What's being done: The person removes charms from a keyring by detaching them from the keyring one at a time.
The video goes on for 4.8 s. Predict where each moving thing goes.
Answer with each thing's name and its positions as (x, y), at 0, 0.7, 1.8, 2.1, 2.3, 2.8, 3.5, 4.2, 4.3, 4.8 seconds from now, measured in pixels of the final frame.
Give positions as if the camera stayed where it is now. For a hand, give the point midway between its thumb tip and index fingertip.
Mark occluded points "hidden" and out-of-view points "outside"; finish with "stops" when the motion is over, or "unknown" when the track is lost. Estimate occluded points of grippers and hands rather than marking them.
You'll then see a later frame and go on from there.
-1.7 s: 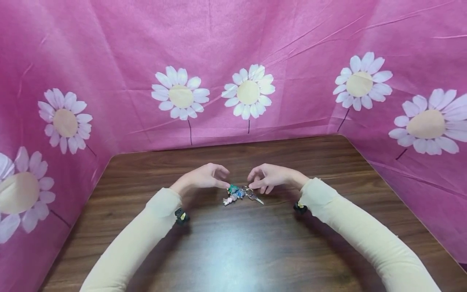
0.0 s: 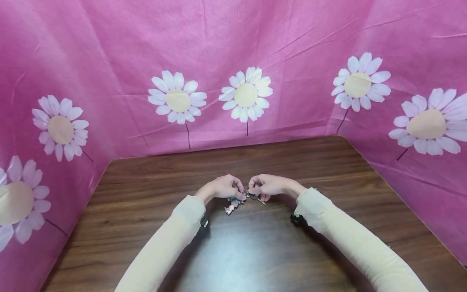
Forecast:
keyring with key and colorful charms: (242, 200) (243, 199) (243, 201) (241, 203) (238, 206) (237, 209) (236, 208) (240, 211) stops
left hand: (248, 199) (250, 203) (248, 202) (245, 205) (245, 208) (247, 217) (245, 213) stops
right hand: (255, 193) (257, 192) (251, 190) (249, 193) (247, 196) (245, 199) (247, 201) (250, 207) stops

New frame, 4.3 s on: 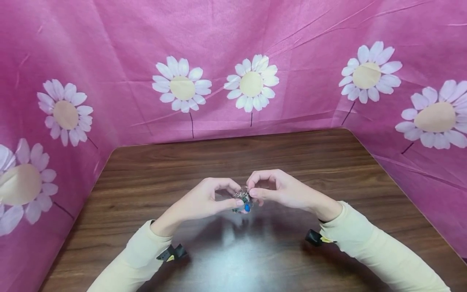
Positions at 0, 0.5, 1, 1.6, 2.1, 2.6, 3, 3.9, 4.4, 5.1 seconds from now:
left hand: (247, 203) (246, 203) (244, 202) (246, 202) (247, 196) (248, 194) (247, 190) (245, 199) (241, 198) (241, 194)

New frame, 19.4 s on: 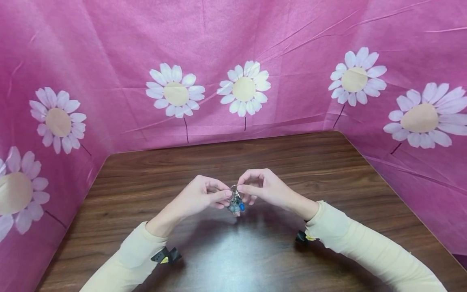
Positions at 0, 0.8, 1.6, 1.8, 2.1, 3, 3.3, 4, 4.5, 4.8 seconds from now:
keyring with key and colorful charms: (238, 202) (235, 212) (233, 202) (233, 203) (235, 200) (235, 194) (239, 195) (243, 192) stops
small green charm with ring: hidden hidden hidden hidden hidden (227, 200) (220, 194) (178, 197) (168, 196) (162, 194)
left hand: (237, 197) (235, 202) (234, 194) (233, 193) (232, 193) (232, 191) (220, 184) (182, 183) (163, 188) (153, 191)
right hand: (242, 190) (239, 201) (240, 199) (240, 198) (241, 195) (243, 188) (246, 183) (251, 180) stops

